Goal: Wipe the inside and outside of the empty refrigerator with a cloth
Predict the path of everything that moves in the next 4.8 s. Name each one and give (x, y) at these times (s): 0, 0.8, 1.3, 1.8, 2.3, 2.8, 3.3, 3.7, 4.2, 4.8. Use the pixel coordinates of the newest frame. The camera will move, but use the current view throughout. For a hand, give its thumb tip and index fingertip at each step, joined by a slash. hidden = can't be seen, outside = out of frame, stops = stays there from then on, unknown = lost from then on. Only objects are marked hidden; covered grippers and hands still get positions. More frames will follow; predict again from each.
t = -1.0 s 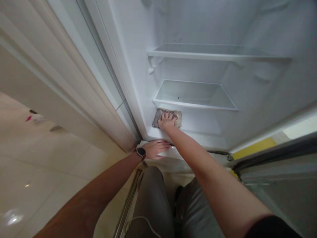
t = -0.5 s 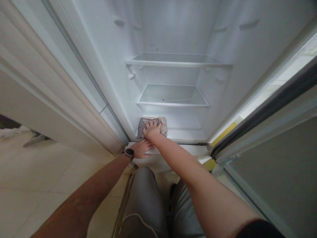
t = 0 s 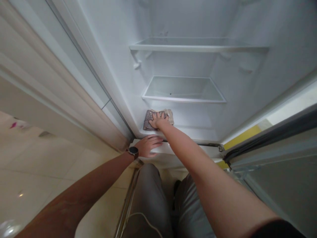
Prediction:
folded gray-brown cloth: (160, 117) (161, 108) (161, 100) (162, 108) (158, 119) (163, 124) (172, 121) (171, 125) (171, 124) (169, 121)

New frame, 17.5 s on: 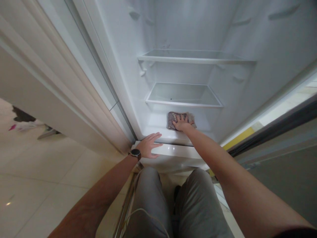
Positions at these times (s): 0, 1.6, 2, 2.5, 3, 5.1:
folded gray-brown cloth: hidden hidden (183, 125) (187, 131) (186, 128) (185, 107)

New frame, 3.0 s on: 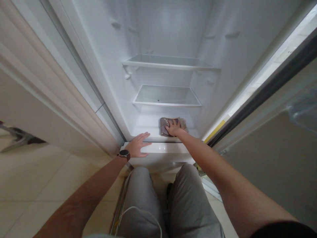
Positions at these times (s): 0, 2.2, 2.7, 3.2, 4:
folded gray-brown cloth: (173, 127) (172, 107) (172, 113) (173, 120) (173, 126)
right hand: (165, 126)/(169, 121) (167, 107)/(169, 104) unknown

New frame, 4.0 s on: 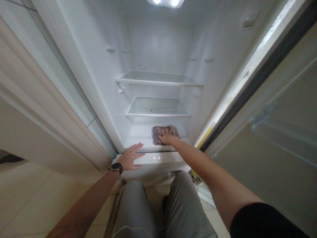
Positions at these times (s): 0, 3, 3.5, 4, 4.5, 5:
folded gray-brown cloth: (166, 135) hidden hidden (174, 127) (174, 131) (175, 135)

